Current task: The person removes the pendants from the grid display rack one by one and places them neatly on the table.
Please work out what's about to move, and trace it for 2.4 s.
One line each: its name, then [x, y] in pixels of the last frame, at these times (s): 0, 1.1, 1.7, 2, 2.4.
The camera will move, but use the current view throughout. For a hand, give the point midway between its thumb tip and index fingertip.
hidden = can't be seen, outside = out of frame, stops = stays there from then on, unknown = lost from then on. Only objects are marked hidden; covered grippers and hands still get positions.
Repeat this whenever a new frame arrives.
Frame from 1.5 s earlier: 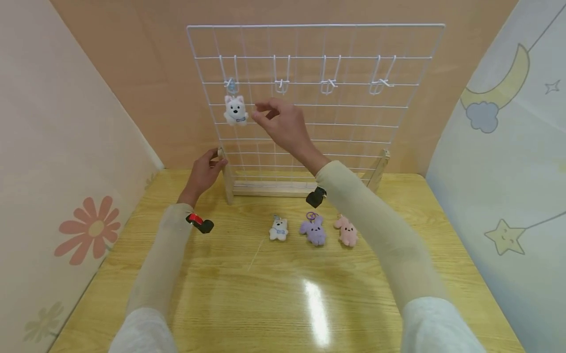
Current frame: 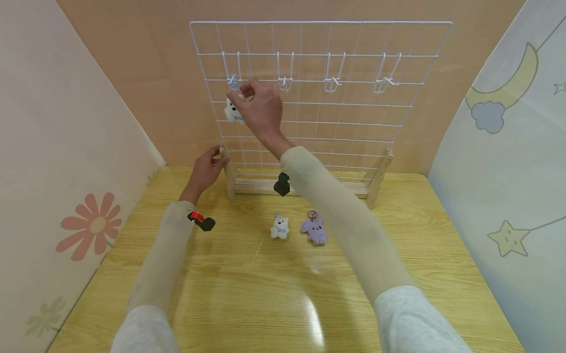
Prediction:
white plush dog pendant: [233, 108] [229, 107] [230, 107] [227, 111] [232, 124]
right hand: [236, 89] [238, 87] [240, 87] [237, 91] [240, 104]

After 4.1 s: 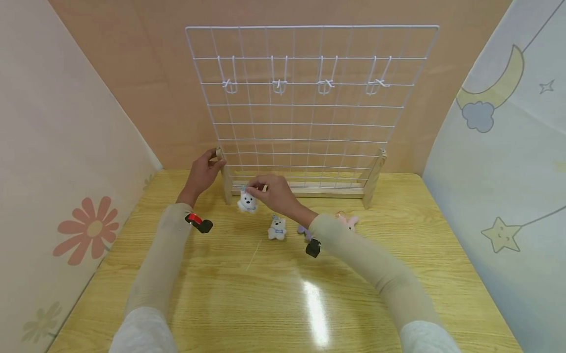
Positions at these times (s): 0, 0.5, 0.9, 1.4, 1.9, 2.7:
white plush dog pendant: [248, 201] [243, 219] [240, 228] [242, 231] stops
right hand: [248, 191] [243, 209] [240, 218] [240, 222] [241, 223] [245, 217]

